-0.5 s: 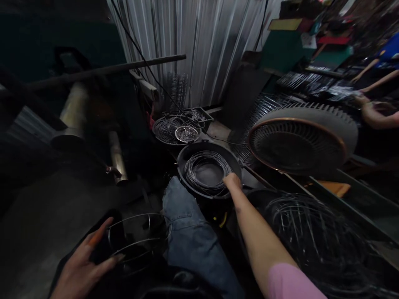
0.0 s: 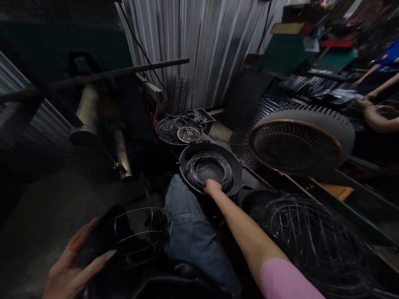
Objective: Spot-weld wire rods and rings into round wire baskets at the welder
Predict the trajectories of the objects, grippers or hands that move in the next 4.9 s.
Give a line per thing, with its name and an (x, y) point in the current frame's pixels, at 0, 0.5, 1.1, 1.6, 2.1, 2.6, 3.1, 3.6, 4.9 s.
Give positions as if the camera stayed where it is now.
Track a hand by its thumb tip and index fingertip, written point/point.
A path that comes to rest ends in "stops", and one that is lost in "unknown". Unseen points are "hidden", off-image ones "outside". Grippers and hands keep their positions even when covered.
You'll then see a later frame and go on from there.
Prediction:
round wire basket frame: (138, 234) (138, 234) (138, 234) (138, 234) (138, 234) (138, 234) (123, 262) (107, 246) (118, 181)
thin wire ring: hidden (208, 174) (228, 197) (233, 203) (234, 196) (221, 219) (147, 249) (117, 234) (120, 173)
right hand: (206, 189)/(206, 186) (217, 187)/(213, 186) (248, 201)/(250, 200) (258, 195)/(259, 195) (265, 184)/(270, 191) (268, 202)/(262, 193) (116, 218)/(111, 217) (99, 211)/(96, 218) (131, 169)/(135, 171)

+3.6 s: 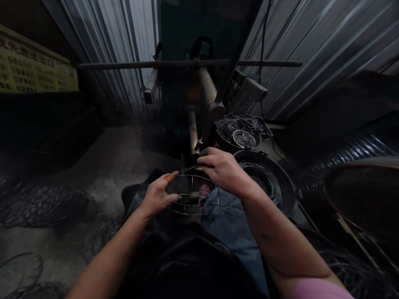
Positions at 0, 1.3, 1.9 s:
round wire basket frame: (189, 194) (198, 151) (198, 151)
thin wire ring: (196, 189) (200, 145) (199, 144)
left hand: (178, 194)/(179, 172) (185, 156)/(188, 147) (186, 155)/(187, 146)
right hand: (199, 167)/(196, 171) (211, 146)/(211, 149) (211, 144)/(211, 146)

